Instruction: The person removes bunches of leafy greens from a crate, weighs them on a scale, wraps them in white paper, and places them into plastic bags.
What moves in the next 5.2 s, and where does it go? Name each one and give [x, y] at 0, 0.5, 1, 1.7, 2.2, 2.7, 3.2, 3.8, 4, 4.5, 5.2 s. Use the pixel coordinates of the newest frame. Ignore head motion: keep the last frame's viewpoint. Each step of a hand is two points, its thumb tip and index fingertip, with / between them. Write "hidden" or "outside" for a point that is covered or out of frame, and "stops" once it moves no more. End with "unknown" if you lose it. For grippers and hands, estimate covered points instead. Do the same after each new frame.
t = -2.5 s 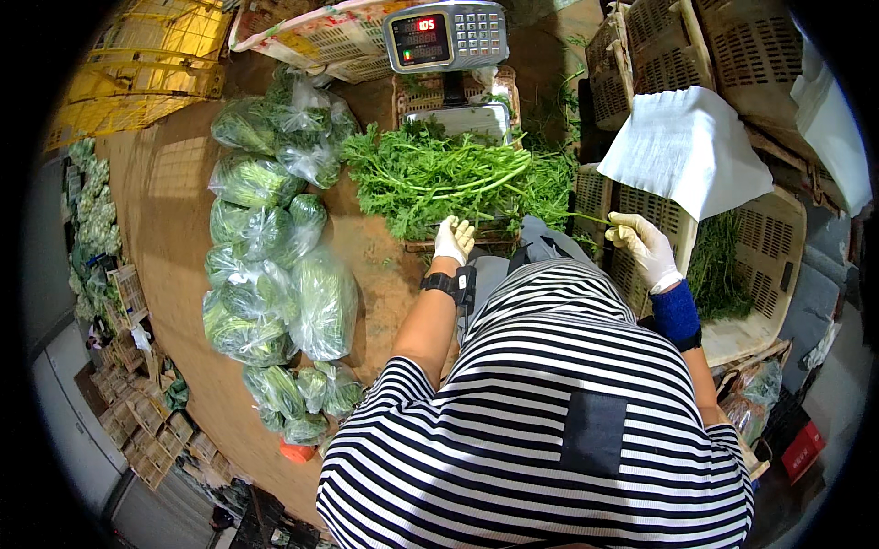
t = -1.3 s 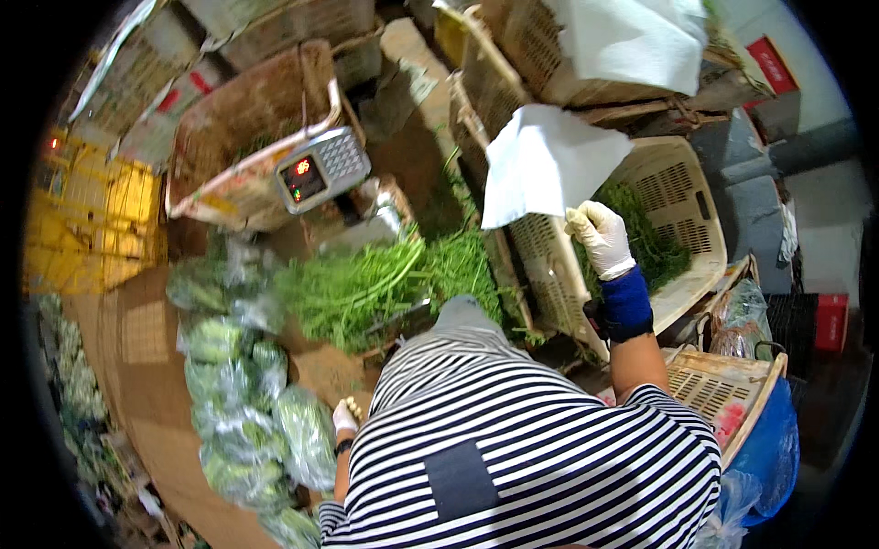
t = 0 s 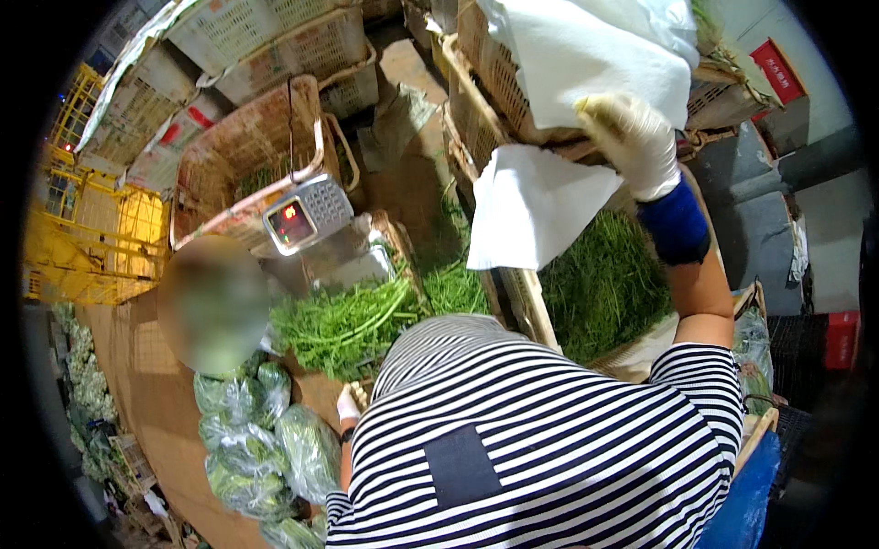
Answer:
white paper sheet: [533, 206] [539, 198] [521, 224] [500, 217] [499, 221] [511, 214] [507, 204] [506, 215] stops
left hand: [347, 380]/[355, 383] [428, 279]/[440, 291] [473, 267]/[479, 271] [505, 254]/[511, 245] [530, 268]/[522, 268] [531, 270]/[524, 266] [524, 254]/[517, 255] [517, 245]/[512, 254] [517, 243]/[515, 251] [512, 243]/[512, 250] [508, 242]/[508, 248]
right hand: [589, 127]/[588, 114] [517, 241]/[517, 234] [567, 239]/[568, 232] [512, 256]/[515, 252] [527, 259]/[522, 261] [530, 251]/[530, 257] [525, 236]/[516, 244] [523, 245]/[512, 251] [522, 243]/[513, 248] [518, 246]/[514, 243] [517, 252]/[516, 248]

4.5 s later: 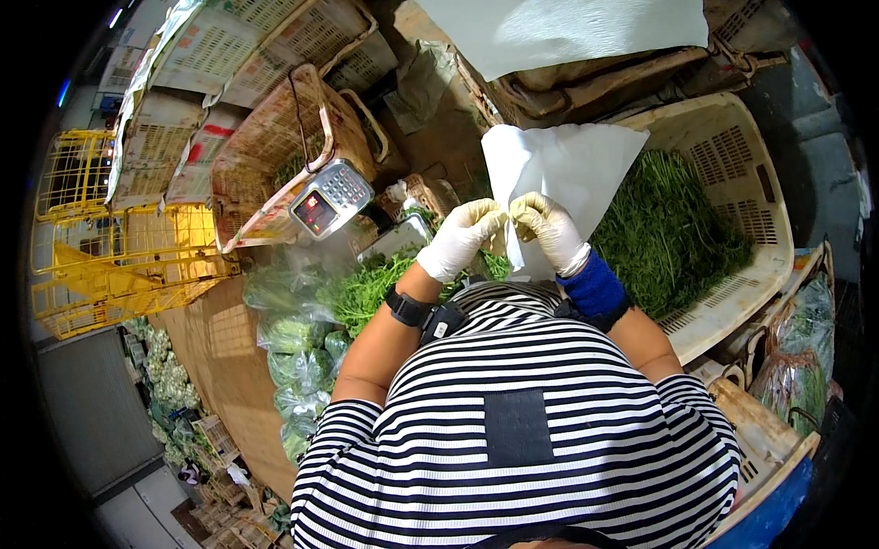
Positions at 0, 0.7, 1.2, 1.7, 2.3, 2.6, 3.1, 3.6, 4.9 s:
white paper sheet: [514, 172] [511, 172] [509, 169] [506, 164] [499, 163] [498, 163] [494, 173] [457, 224] [345, 370]
left hand: [502, 215]/[508, 221] [495, 216]/[501, 220] [495, 217]/[499, 215] [501, 221]/[490, 207] [494, 220]/[484, 206] [499, 225]/[487, 201] [476, 210]/[487, 203] [432, 245]/[446, 249] [262, 411]/[270, 391]
right hand: [514, 216]/[511, 213] [511, 225]/[510, 220] [513, 219]/[514, 213] [508, 210]/[509, 203] [504, 220]/[503, 202] [507, 209]/[505, 192] [477, 258]/[470, 247] [480, 207]/[478, 198] [454, 329]/[458, 305]

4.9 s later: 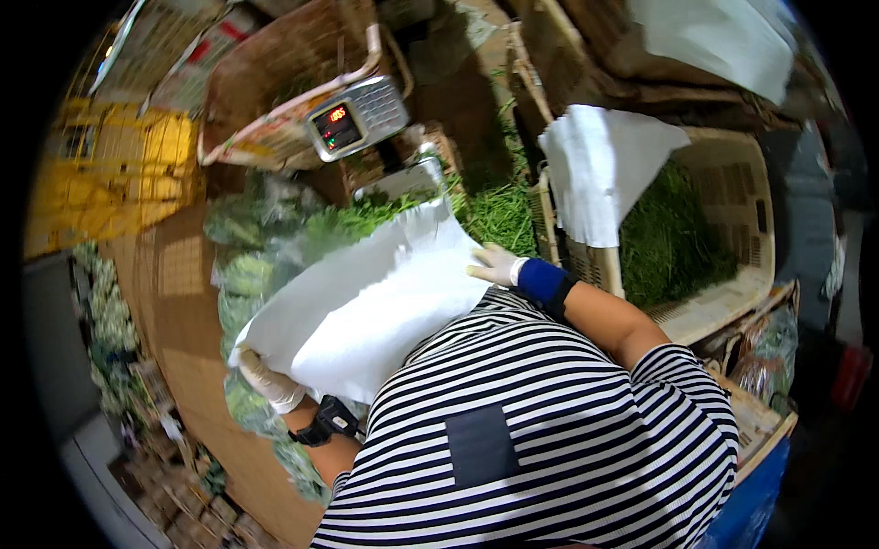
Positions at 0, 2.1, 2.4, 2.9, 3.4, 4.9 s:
white paper sheet: [371, 305] [449, 206] stops
left hand: [243, 352]/[255, 326] [406, 139]/[411, 132] [420, 109]/[426, 101] unknown

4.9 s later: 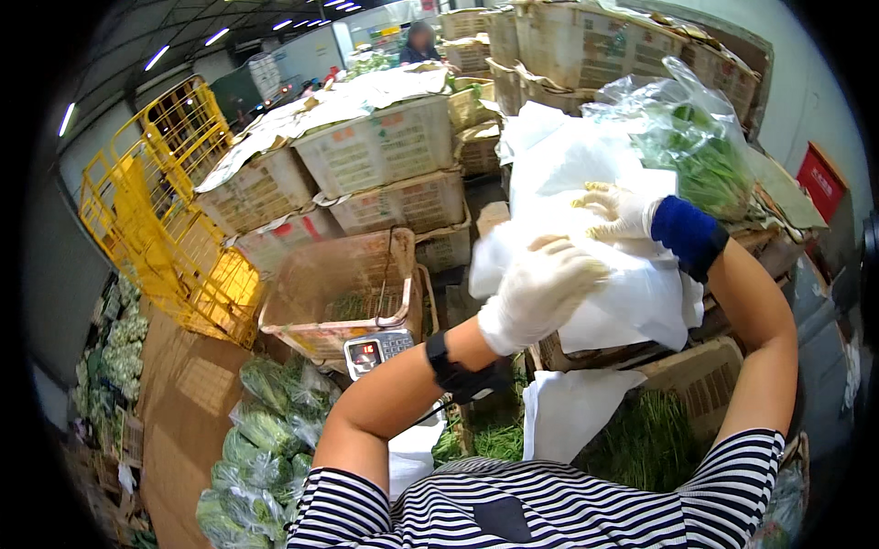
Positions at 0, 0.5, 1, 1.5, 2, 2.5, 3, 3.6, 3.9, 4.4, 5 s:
clear plastic bag: [556, 233] [502, 258] [397, 372] [323, 430] [263, 491] [263, 532] [275, 545] [293, 503] [283, 507] [296, 522] [312, 495]
left hand: [589, 278]/[598, 270] [350, 278]/[370, 271] [287, 387]/[295, 391] [317, 432]/[336, 438] [208, 495]/[224, 490] [212, 528]/[224, 518] [275, 526]/[241, 498] [267, 509]/[279, 504] [253, 511]/[266, 507] [265, 504]/[252, 498] [249, 527]/[251, 528]
right hand: [593, 233]/[582, 203] [661, 177]/[666, 185] [681, 198]/[677, 183] [467, 438]/[464, 334] [360, 498]/[355, 494] [327, 529]/[310, 513] [299, 515]/[299, 507] [305, 452]/[304, 422] [316, 497]/[318, 492] [305, 491]/[309, 491] [378, 420]/[386, 419]

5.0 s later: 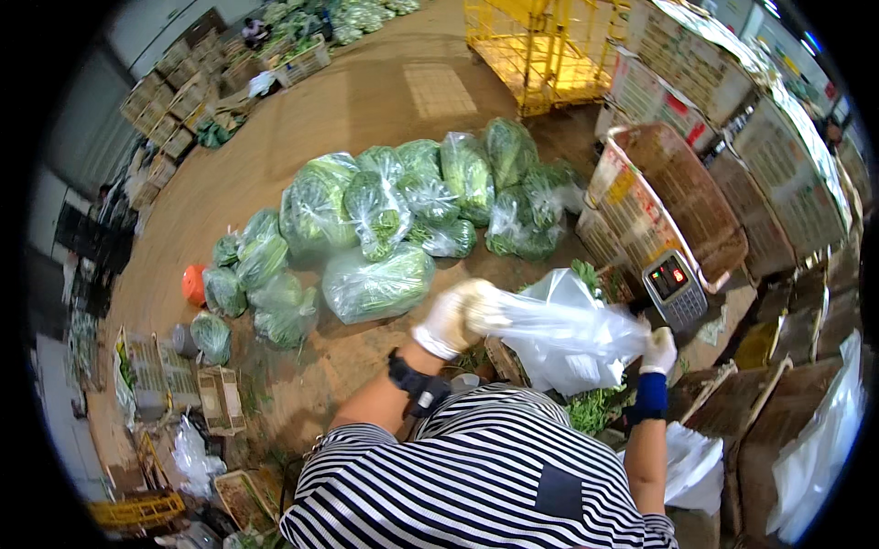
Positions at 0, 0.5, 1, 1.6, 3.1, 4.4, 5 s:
bunch of leafy greens: [584, 285] [584, 285] [584, 285] [584, 285] [559, 316] [698, 291] [735, 356]
white paper sheet: [560, 350] [560, 350] [560, 350] [560, 350] [533, 357] [632, 356] [697, 424]
clear plastic bag: [560, 327] [553, 329] [524, 316] [446, 324] [474, 342] hidden [655, 362]
left hand: [477, 291]/[482, 296] [486, 253]/[481, 270] [442, 305]/[445, 301] [512, 352]/[516, 352] [528, 346]/[534, 356] [639, 352]/[638, 363] [686, 344]/[675, 329]
right hand: [643, 330]/[650, 338] [646, 362]/[662, 346] [553, 350]/[551, 332] [608, 318]/[624, 314] [555, 346]/[567, 353] [652, 362]/[635, 351] [706, 407]/[701, 395]

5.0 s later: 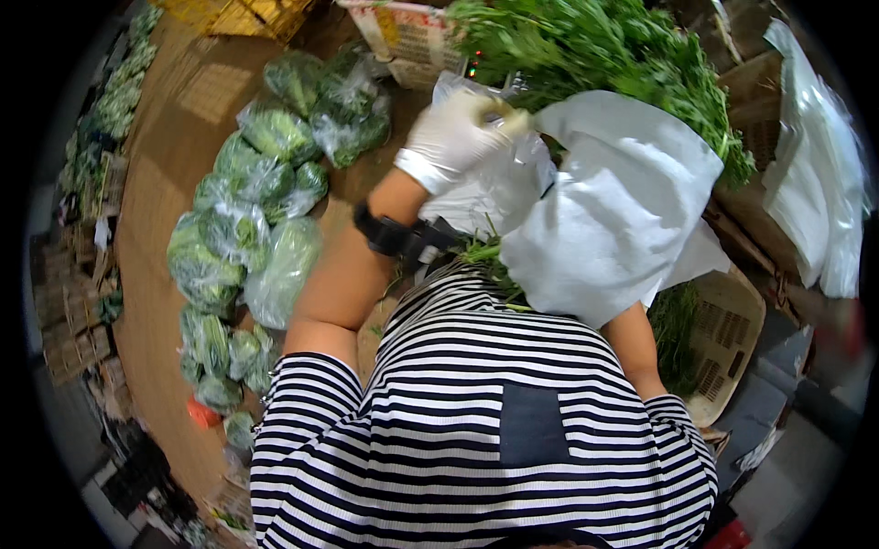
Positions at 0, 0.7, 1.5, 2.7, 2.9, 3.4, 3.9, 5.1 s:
bunch of leafy greens: [597, 96] [626, 164] [715, 106] [722, 198] [605, 210] [491, 114] [504, 116] [521, 95]
white paper sheet: [615, 206] [630, 202] [591, 139] [528, 237] [618, 265] [534, 208] [510, 198] [468, 100]
clear plastic bag: [492, 172] [368, 210] [395, 159] [435, 133] [368, 98] [346, 3] [341, 121] [479, 79]
left hand: [512, 126]/[493, 118] [326, 153]/[338, 167] [284, 86]/[346, 84] [389, 31]/[402, 1] [509, 49]/[523, 26] [402, 54]/[419, 20] [442, 99]/[436, 58] [452, 230]/[432, 232]
right hand: [614, 179]/[600, 165] [628, 168]/[615, 152] [581, 108]/[564, 86] [618, 196]/[605, 154] [563, 200]/[547, 160] [522, 163]/[499, 163] [516, 163]/[492, 172] [526, 75]/[488, 74]

